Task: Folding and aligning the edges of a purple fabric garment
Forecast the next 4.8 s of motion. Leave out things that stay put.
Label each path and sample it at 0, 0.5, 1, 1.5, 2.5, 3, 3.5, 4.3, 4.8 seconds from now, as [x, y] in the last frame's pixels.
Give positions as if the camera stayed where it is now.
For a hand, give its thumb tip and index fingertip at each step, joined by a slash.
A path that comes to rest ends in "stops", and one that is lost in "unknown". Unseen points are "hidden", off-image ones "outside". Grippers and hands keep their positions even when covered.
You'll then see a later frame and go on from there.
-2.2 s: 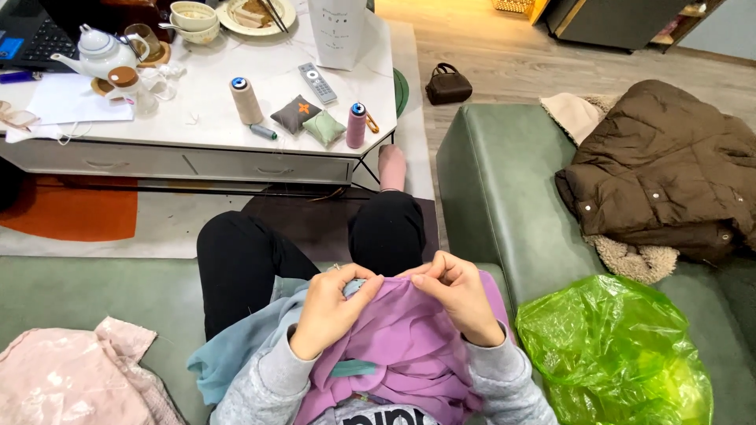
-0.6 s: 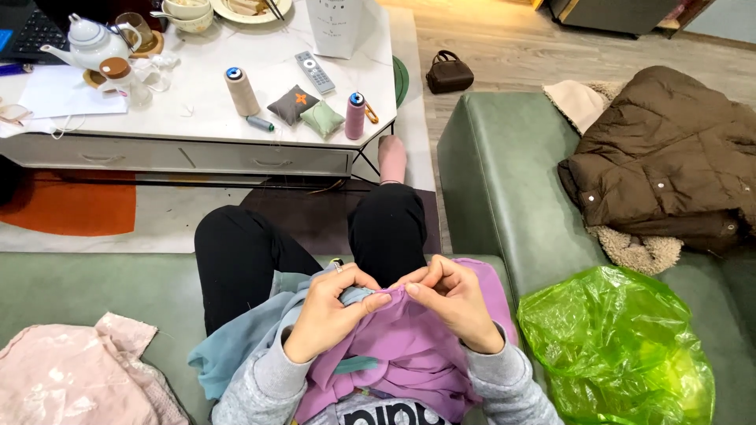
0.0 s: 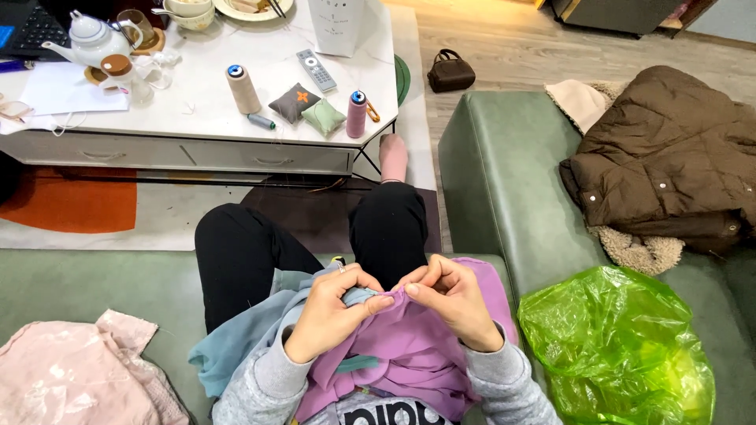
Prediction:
purple and light blue fabric garment: [396, 342] [396, 345] [389, 344] [394, 332] [388, 299] [392, 298] [396, 296] [406, 327] [365, 324]
left hand: [392, 301]/[380, 298] [395, 304]/[384, 302] [380, 293]/[378, 291] [370, 292]/[358, 292] [383, 301]/[352, 320] unknown
right hand: [407, 288]/[431, 293] [393, 291]/[397, 289] [386, 289]/[388, 287] [530, 281]/[528, 285] [354, 122]/[342, 111] [287, 96]/[291, 73] [438, 294]/[459, 294] [449, 339]/[446, 333] [440, 345]/[443, 343]

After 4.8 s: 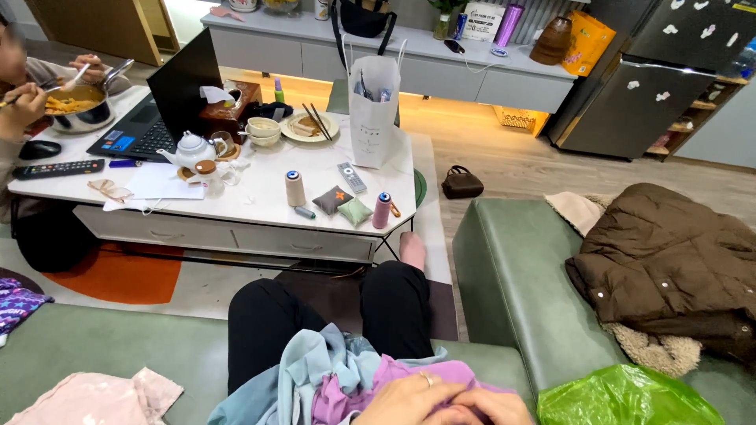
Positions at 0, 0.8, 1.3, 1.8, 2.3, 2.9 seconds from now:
purple and light blue fabric garment: [384, 380] [443, 399] [444, 400] [401, 423] [412, 401] [396, 397]
left hand: [459, 409]/[461, 385] [370, 407]/[360, 408] [366, 409]/[359, 415] [454, 366]/[456, 376] [390, 357]/[383, 344] [373, 368]/[371, 375]
right hand: [453, 406]/[456, 408] [645, 392]/[646, 396] [608, 371]/[607, 384] [446, 391]/[447, 381] [459, 345]/[454, 344] [413, 400]/[412, 391]

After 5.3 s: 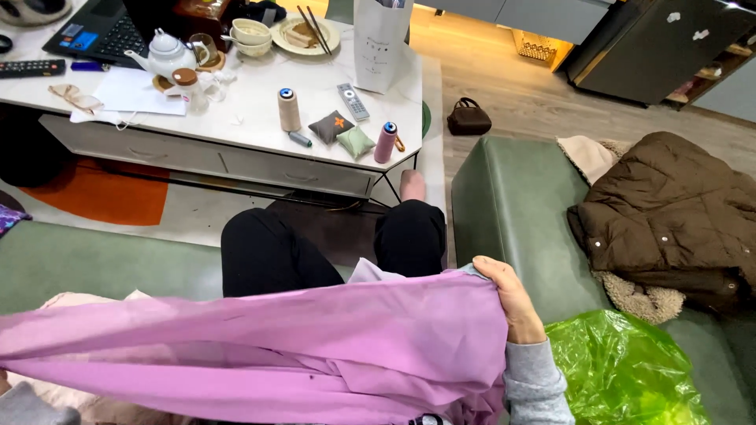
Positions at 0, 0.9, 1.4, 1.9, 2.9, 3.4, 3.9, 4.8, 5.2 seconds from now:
purple and light blue fabric garment: [319, 348] [311, 346] [285, 351] [276, 362] [322, 318] [285, 342] [317, 348] [330, 350] [326, 348]
right hand: [475, 264]/[477, 266] [454, 278]/[454, 259] [358, 336]/[339, 299] [282, 296]/[284, 295] [492, 236]/[497, 237] [464, 260]/[472, 265] [393, 315]/[394, 287] [471, 313]/[466, 290] [458, 316]/[468, 297]

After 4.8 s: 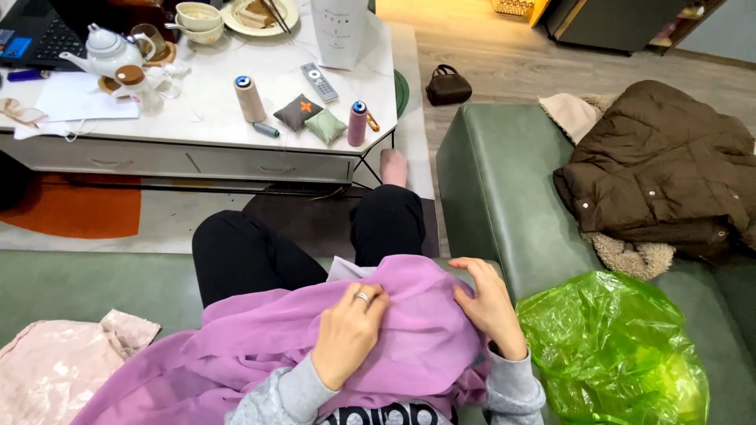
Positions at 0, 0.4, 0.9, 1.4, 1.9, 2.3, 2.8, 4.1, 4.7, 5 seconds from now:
purple and light blue fabric garment: [313, 342] [310, 340] [346, 336] [334, 339] [347, 337] [347, 335] stops
left hand: [376, 303]/[383, 298] [401, 306]/[393, 292] [350, 275]/[348, 278] [323, 248]/[321, 239] [386, 274]/[388, 260] [383, 257]/[381, 254] [367, 226]/[373, 224] [377, 222]/[379, 226] [377, 230]/[380, 239] [376, 230]/[383, 239]
right hand: [457, 288]/[450, 265] [445, 292]/[453, 271] [490, 290]/[490, 289] [391, 336]/[392, 329] [421, 275]/[419, 255] [408, 257]/[410, 252] [404, 234]/[404, 227] [401, 239]/[401, 231] [411, 243]/[404, 243] [414, 243]/[409, 240]

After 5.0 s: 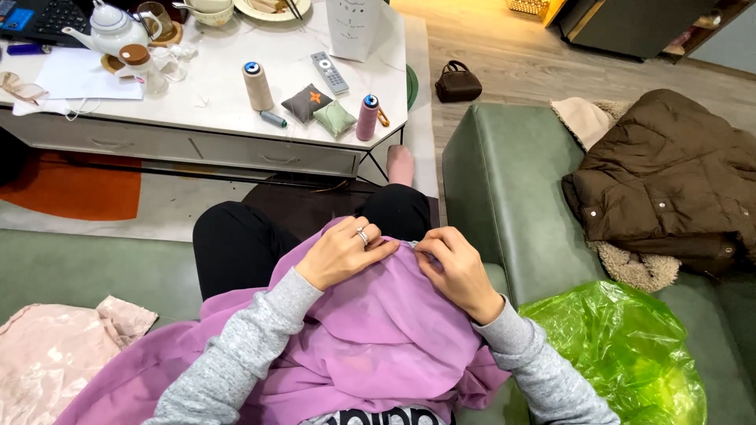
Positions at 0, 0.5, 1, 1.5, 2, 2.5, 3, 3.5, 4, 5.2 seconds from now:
purple and light blue fabric garment: [348, 336] [345, 331] [336, 294] [339, 250] [351, 230] [374, 242] [348, 313] [345, 335] [339, 342] [344, 346]
left hand: [384, 237]/[390, 246] [384, 239]/[389, 246] [371, 236]/[374, 237] [352, 221]/[361, 222] [357, 224]/[365, 221] [357, 225]/[368, 226] [351, 242]/[361, 244] [365, 243]/[378, 246] [363, 243]/[379, 246] [379, 246]/[358, 240]
right hand: [421, 250]/[416, 248] [416, 248]/[413, 243] [322, 103]/[322, 100] [308, 105]/[308, 104] [313, 102]/[312, 103] [305, 95]/[309, 103] [720, 152]/[714, 155] [500, 306]/[499, 301] [399, 267]/[392, 265] [414, 258]/[401, 253]

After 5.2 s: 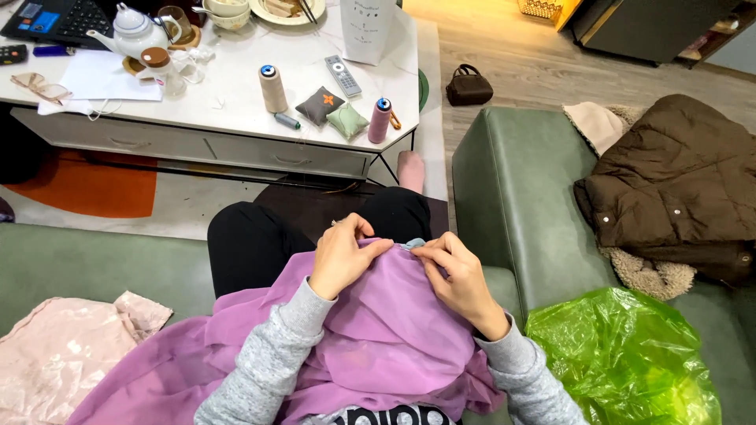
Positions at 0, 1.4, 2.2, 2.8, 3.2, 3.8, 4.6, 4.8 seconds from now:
left hand: [390, 245]/[370, 238] [388, 252]/[387, 259] [386, 253]/[390, 255] [399, 268]/[404, 269] [407, 272]/[408, 275] [414, 287]/[413, 282] [410, 269]/[411, 271] [413, 270]/[414, 272]
right hand: [425, 257]/[413, 252] [413, 253]/[408, 254] [411, 255]/[408, 258] [427, 266]/[415, 261] [431, 273]/[427, 275] [432, 276]/[438, 280] [424, 276]/[434, 278] [427, 282]/[437, 283]

